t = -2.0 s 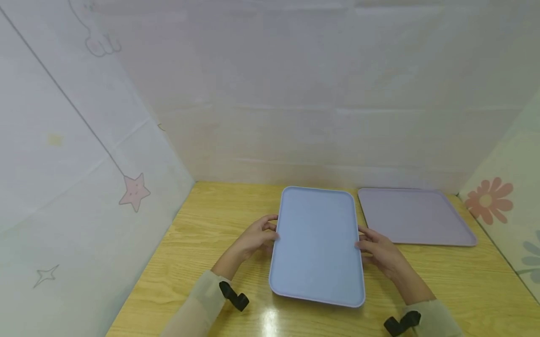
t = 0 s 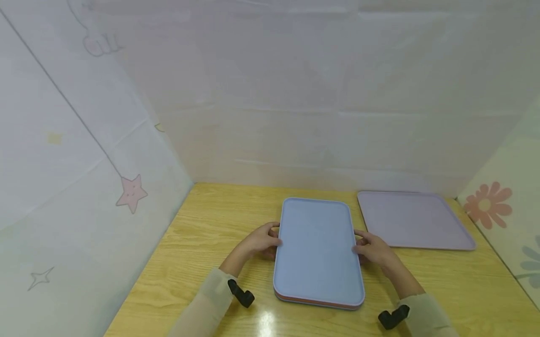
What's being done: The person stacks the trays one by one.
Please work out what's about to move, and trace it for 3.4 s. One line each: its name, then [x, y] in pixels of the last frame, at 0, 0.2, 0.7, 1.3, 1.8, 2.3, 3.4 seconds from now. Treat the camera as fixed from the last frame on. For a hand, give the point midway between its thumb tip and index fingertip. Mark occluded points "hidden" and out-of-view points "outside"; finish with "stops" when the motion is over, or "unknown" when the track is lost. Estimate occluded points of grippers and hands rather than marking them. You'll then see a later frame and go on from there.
right hand: [348, 241] [347, 241] [348, 241] [380, 236] [406, 228] [430, 222] [449, 226]

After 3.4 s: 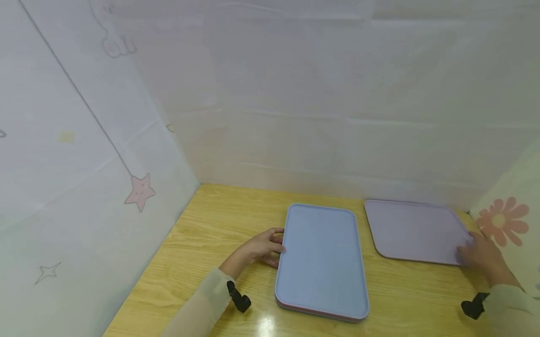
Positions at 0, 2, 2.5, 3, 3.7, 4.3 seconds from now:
lavender tray: [423, 231] hidden hidden [424, 238] [372, 226] hidden
left hand: [279, 240] [279, 240] [279, 240] [279, 240] [278, 225] unknown

